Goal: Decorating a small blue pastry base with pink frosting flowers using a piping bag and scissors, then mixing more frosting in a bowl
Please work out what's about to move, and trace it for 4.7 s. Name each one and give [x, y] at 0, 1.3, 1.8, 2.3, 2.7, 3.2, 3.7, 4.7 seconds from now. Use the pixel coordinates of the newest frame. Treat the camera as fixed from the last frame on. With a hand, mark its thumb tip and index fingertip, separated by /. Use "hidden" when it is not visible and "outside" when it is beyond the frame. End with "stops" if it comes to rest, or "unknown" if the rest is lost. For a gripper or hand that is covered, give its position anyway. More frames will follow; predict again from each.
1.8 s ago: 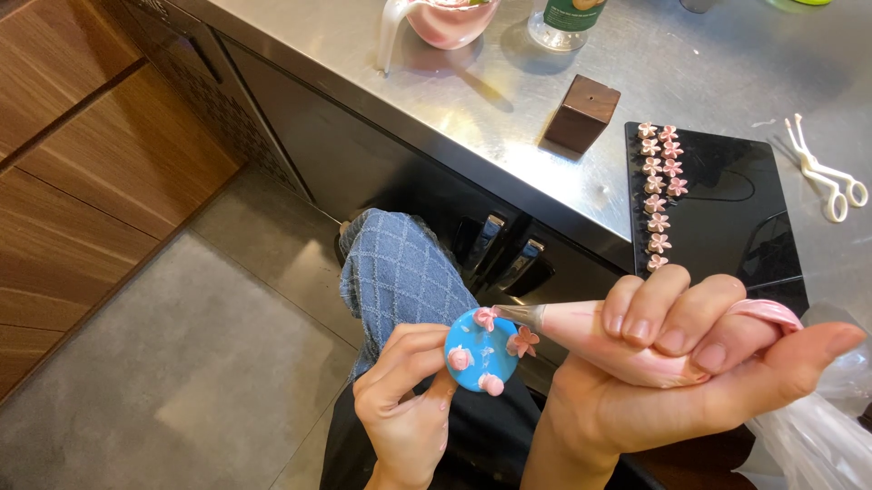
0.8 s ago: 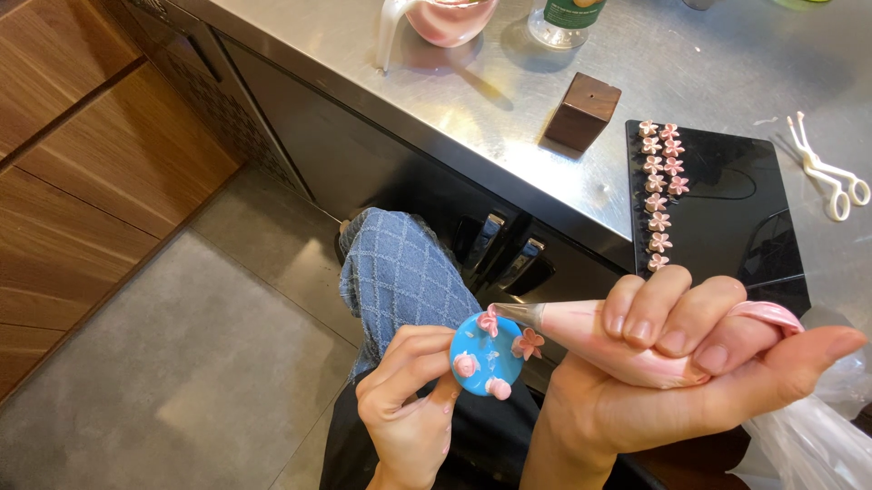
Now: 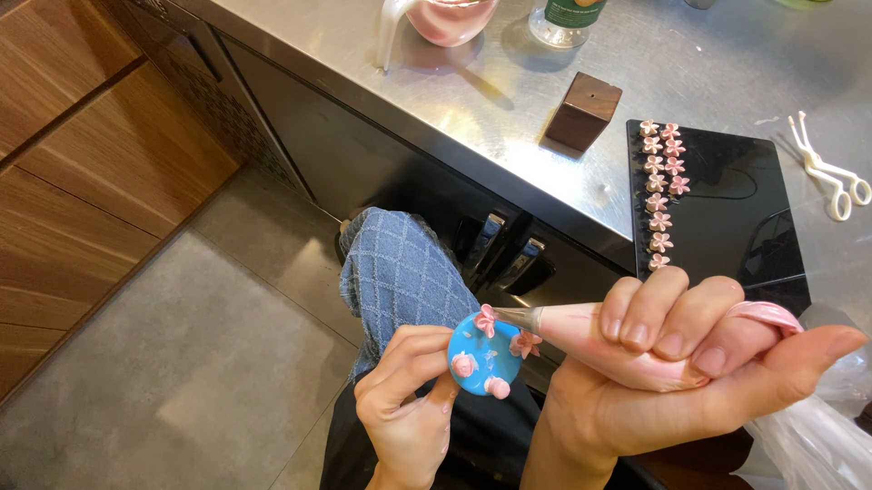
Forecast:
round blue flower-piping base: [485, 354] [482, 345] [478, 345] [478, 344] [478, 346] [476, 345] [475, 346] [458, 331]
piping bag of pink frosting: [639, 348] [625, 366] [608, 368] [613, 365] [608, 364] [602, 367] [600, 366] [622, 369]
left hand: [477, 356]/[468, 371] [470, 349]/[461, 355] [464, 347]/[459, 357] [459, 347]/[456, 358] [464, 345]/[458, 360] [462, 346]/[458, 355] [463, 347]/[456, 355] [452, 342]/[444, 344]
right hand: [845, 359]/[691, 377] [828, 367]/[682, 398] [801, 368]/[660, 402] [808, 365]/[665, 392] [798, 362]/[663, 393] [789, 364]/[660, 402] [789, 368]/[652, 405] [817, 365]/[692, 398]

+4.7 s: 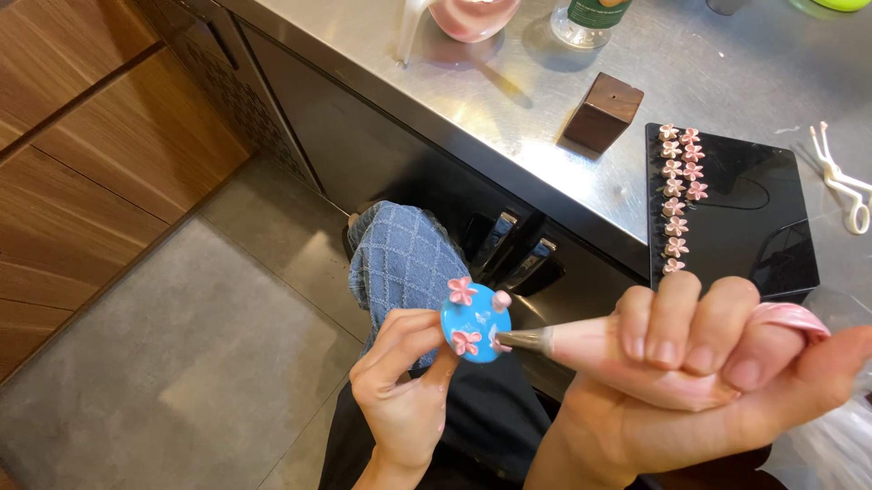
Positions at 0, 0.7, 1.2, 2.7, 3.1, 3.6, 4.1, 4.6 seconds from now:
round blue flower-piping base: [476, 323] [466, 318] [465, 318] [466, 319] [465, 319] [463, 317] [464, 209] [464, 208]
piping bag of pink frosting: [650, 363] [618, 369] [625, 366] [625, 368] [625, 369] [636, 389] [609, 336] [606, 335]
left hand: [468, 333]/[462, 334] [462, 330]/[453, 330] [460, 332]/[452, 330] [464, 331]/[453, 330] [468, 331]/[455, 334] [465, 327]/[450, 330] [470, 230]/[461, 246] [467, 225]/[463, 235]
right hand: [860, 364]/[721, 395] [825, 371]/[671, 401] [831, 375]/[675, 400] [835, 368]/[676, 400] [836, 366]/[679, 400] [860, 375]/[710, 428] [788, 331]/[649, 363] [790, 306]/[664, 351]

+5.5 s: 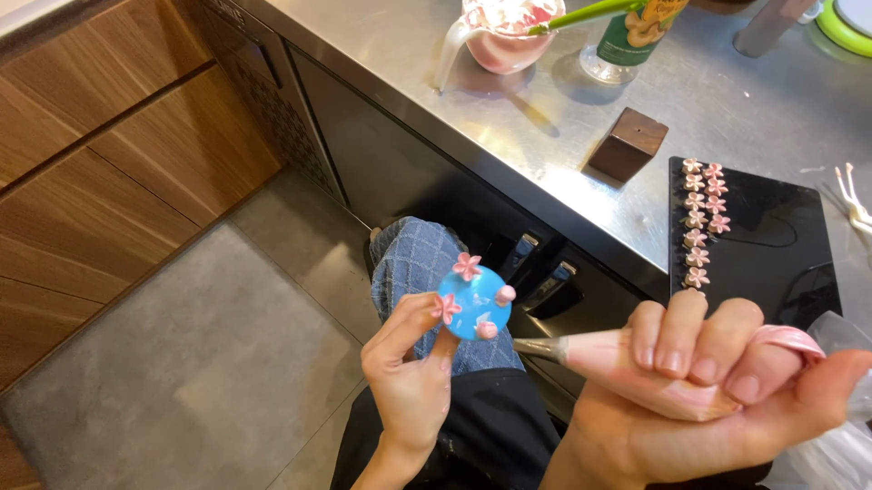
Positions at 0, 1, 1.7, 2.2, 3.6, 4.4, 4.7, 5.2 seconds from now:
round blue flower-piping base: [474, 302] [478, 329] [475, 328] [477, 328] [479, 332] [477, 329] [481, 340] [481, 346]
piping bag of pink frosting: [658, 374] [663, 377] [658, 378] [667, 376] [664, 373] [661, 383] [680, 376] [658, 362]
left hand: [465, 316]/[455, 318] [465, 335]/[467, 335] [467, 336]/[466, 335] [468, 337]/[467, 336] [463, 340]/[468, 340] [458, 341]/[462, 334] [466, 343]/[463, 362] [468, 351]/[470, 355]
right hand: [860, 369]/[725, 404] [858, 389]/[710, 415] [854, 393]/[705, 416] [863, 393]/[718, 408] [856, 392]/[713, 407] [864, 396]/[716, 420] outside/[736, 417] [850, 379]/[706, 397]

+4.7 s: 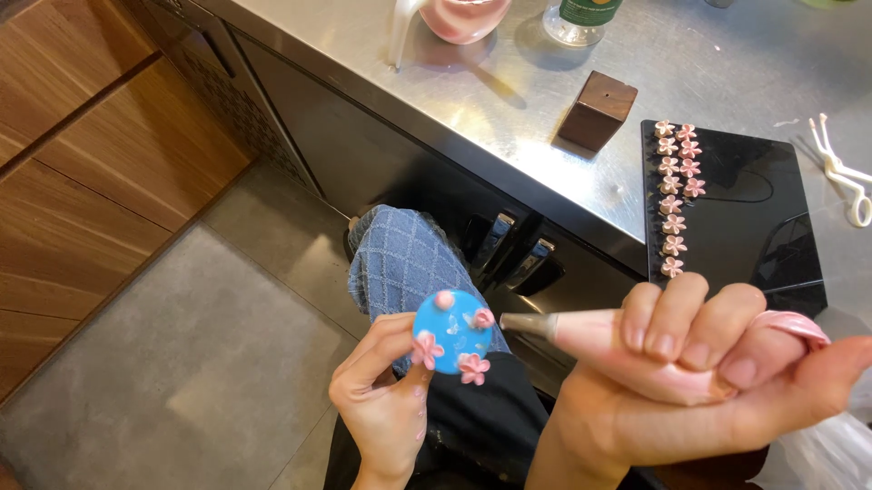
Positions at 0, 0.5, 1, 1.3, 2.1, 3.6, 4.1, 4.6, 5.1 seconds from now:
round blue flower-piping base: [454, 331] [455, 336] [456, 338] [457, 340] [459, 343] [465, 341] [486, 358] stops
piping bag of pink frosting: [654, 358] [631, 345] [633, 345] [637, 342] [631, 343] [660, 354] [633, 353] stops
left hand: [438, 336]/[437, 356] [442, 344]/[443, 347] [443, 342]/[442, 345] [446, 345]/[446, 350] [450, 349]/[446, 356] [456, 345]/[456, 349] [471, 360]/[467, 370] stops
right hand: [861, 365]/[714, 395] [830, 352]/[682, 377] [835, 353]/[683, 379] [838, 353]/[691, 376] [828, 352]/[684, 376] [867, 372]/[727, 386] [837, 365]/[685, 390] [828, 359]/[682, 391] [830, 362]/[689, 383]

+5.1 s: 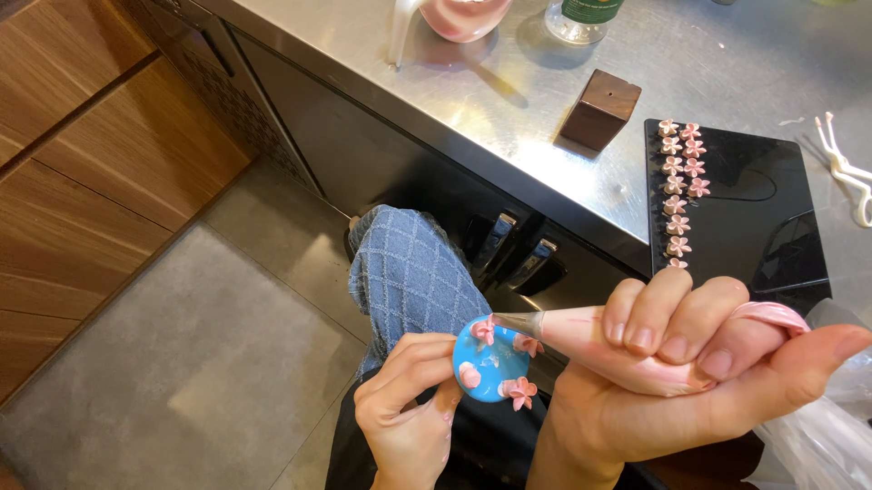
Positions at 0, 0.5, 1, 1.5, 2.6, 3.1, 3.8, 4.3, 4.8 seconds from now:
round blue flower-piping base: [492, 359] [495, 360] [494, 360] [493, 356] [484, 340] [482, 344] stops
piping bag of pink frosting: [642, 353] [640, 350] [640, 353] [639, 354] [613, 356] [610, 361] [604, 360] stops
left hand: [475, 359]/[472, 373] [469, 363]/[476, 376] [468, 362]/[474, 376] [473, 357]/[473, 370] [470, 345]/[467, 351] [468, 346]/[466, 352] stops
right hand: [848, 360]/[699, 382] [844, 353]/[698, 382] [847, 355]/[694, 387] [851, 354]/[696, 392] [811, 351]/[668, 390] [806, 363]/[666, 395] [792, 357]/[661, 391] stops

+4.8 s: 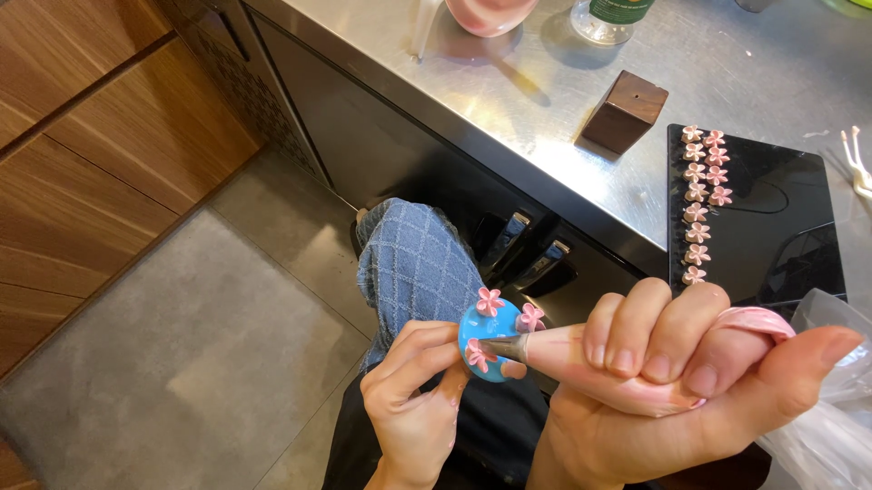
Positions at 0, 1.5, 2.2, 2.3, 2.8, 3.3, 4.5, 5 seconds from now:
round blue flower-piping base: [492, 340] [473, 326] [473, 327] [473, 328] [472, 330] [471, 330] [463, 323] [460, 323]
piping bag of pink frosting: [629, 369] [637, 371] [643, 372] [641, 372] [639, 372] [639, 372] [679, 396] [655, 371]
left hand: [481, 343]/[478, 354] [467, 336]/[456, 341] [461, 337]/[454, 341] [461, 339]/[453, 342] [463, 341]/[453, 343] [462, 337]/[453, 345] [458, 337]/[445, 335] [456, 335]/[455, 334]
right hand: [837, 368]/[684, 401] [849, 362]/[694, 406] [858, 370]/[697, 405] [858, 373]/[696, 406] [855, 365]/[697, 406] [856, 361]/[695, 409] outside/[768, 431] outside/[709, 408]

